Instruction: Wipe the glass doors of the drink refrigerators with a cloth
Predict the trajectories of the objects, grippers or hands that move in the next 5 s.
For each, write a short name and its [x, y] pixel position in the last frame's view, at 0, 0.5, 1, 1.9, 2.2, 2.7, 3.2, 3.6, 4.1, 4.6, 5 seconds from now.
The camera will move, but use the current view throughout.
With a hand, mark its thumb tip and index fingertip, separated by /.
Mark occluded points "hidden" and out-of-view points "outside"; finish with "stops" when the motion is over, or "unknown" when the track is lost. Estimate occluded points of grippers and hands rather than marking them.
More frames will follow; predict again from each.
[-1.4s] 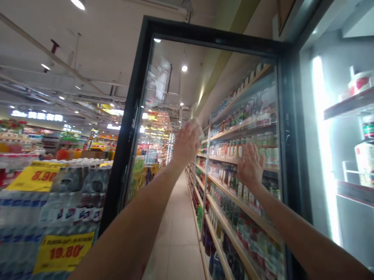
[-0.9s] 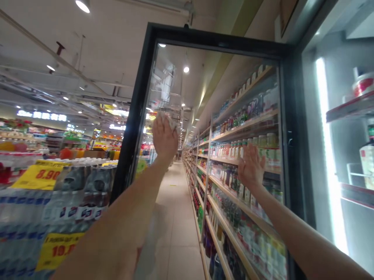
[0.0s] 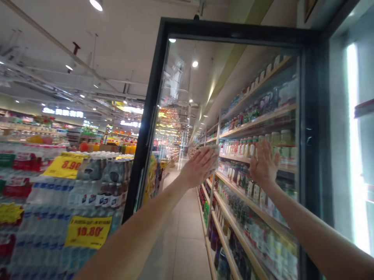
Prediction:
small whitish-grey cloth: [211, 157] [168, 147] [185, 191] [200, 158] [194, 153] [228, 146] [202, 169] [196, 191] [217, 201] [262, 209] [274, 212]
left hand: [204, 159]/[207, 144] [183, 165]/[183, 149] [177, 194]/[183, 180] [207, 166]/[197, 145] [188, 172]/[183, 149] [188, 167]/[184, 150] [185, 173]/[182, 157] [182, 199]/[179, 182] stops
right hand: [251, 155]/[255, 142] [251, 155]/[255, 142] [252, 155]/[255, 142] [235, 162]/[231, 150] [186, 166]/[184, 153] [229, 153]/[229, 142] [214, 179]/[208, 168] [207, 200]/[201, 189] [223, 215]/[216, 204] [242, 217]/[240, 201] [251, 215]/[253, 200]

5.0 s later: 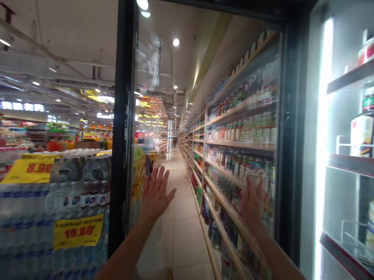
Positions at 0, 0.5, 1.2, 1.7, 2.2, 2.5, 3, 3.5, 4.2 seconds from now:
small whitish-grey cloth: [255, 186] [240, 167] [257, 156] [255, 155] [209, 151] [242, 138] [194, 143] [208, 139] [234, 108]
left hand: [172, 188]/[167, 171] [172, 187]/[167, 171] [171, 187]/[167, 172] [171, 187]/[167, 172] [171, 187]/[166, 172] [171, 187]/[166, 172] [170, 188]/[166, 172] [170, 188]/[166, 172] [166, 145]/[152, 129]
right hand: [237, 192]/[238, 179] [231, 181]/[231, 168] [238, 166]/[240, 152] [243, 163]/[245, 151] [219, 161]/[213, 150] [231, 151]/[231, 138] [202, 157]/[195, 146] [217, 149]/[209, 140] [231, 118]/[229, 106]

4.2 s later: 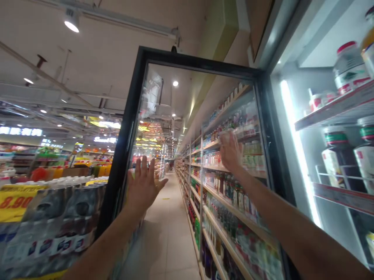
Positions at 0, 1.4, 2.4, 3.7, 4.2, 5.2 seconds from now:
small whitish-grey cloth: [226, 140] [147, 166] [199, 230] [213, 246] [251, 231] [198, 236]
left hand: [164, 176]/[152, 160] [123, 164]/[133, 149] [146, 268]/[150, 233] [161, 271]/[164, 238] [161, 267]/[163, 237] [162, 265]/[163, 234]
right hand: [224, 149]/[222, 138] [160, 178]/[147, 170] [195, 260]/[185, 249] [226, 261]/[215, 242] [245, 248]/[240, 229] [213, 242]/[203, 231]

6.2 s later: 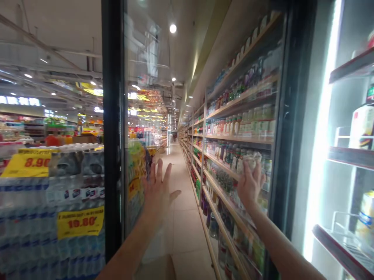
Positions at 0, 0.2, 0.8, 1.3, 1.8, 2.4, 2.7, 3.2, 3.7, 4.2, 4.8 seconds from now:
small whitish-grey cloth: [251, 164] [208, 171] [262, 160] [211, 158] [207, 164] [188, 159] [148, 141] [190, 157] [182, 138] [169, 117] [177, 113]
left hand: [176, 187]/[170, 165] [175, 188]/[170, 166] [175, 187]/[170, 166] [175, 187]/[170, 166] [207, 173]/[206, 154] [191, 172]/[193, 158] [172, 157]/[172, 142] [181, 162]/[186, 148] [185, 153]/[191, 139] [186, 134]/[187, 119] [182, 128]/[184, 114]
right hand: [235, 176]/[234, 163] [218, 180]/[211, 171] [244, 169]/[244, 156] [213, 171]/[207, 161] [215, 172]/[213, 154] [227, 164]/[231, 149] [225, 164]/[228, 149] [222, 163]/[225, 150] stops

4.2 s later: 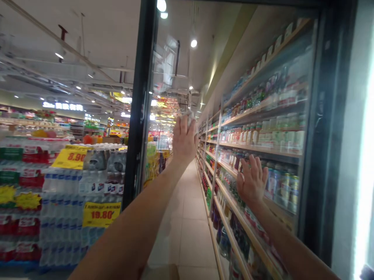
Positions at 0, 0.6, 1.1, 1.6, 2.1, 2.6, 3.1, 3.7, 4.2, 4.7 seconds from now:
small whitish-grey cloth: [188, 124] [196, 121] [194, 119] [218, 127] [173, 126] [185, 181] [171, 162] [193, 124] [218, 126] [189, 104]
left hand: [203, 141]/[206, 126] [200, 135]/[203, 122] [202, 134]/[203, 119] [212, 135]/[219, 121] [190, 143]/[191, 127] [181, 191]/[190, 180] [178, 180]/[184, 167] [203, 143]/[208, 129] [209, 133]/[218, 122] [203, 120]/[205, 103]

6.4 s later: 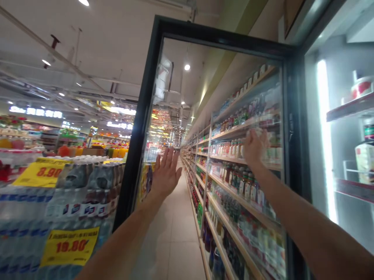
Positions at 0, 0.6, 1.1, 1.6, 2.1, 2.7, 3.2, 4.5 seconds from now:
small whitish-grey cloth: [256, 137] [219, 138] [275, 143] [240, 150] [223, 158] [251, 166] [210, 172] [255, 204]
left hand: [180, 167]/[179, 152] [179, 167]/[178, 152] [179, 167]/[179, 152] [179, 167]/[178, 152] [179, 168]/[179, 152] [179, 168]/[178, 152] [179, 167]/[178, 152] [193, 191]/[193, 175]
right hand: [238, 140]/[229, 128] [229, 144]/[225, 134] [258, 146]/[259, 136] [232, 159]/[232, 147] [230, 166]/[226, 154] [245, 173]/[245, 159] [220, 183]/[215, 170] [241, 214]/[241, 199]

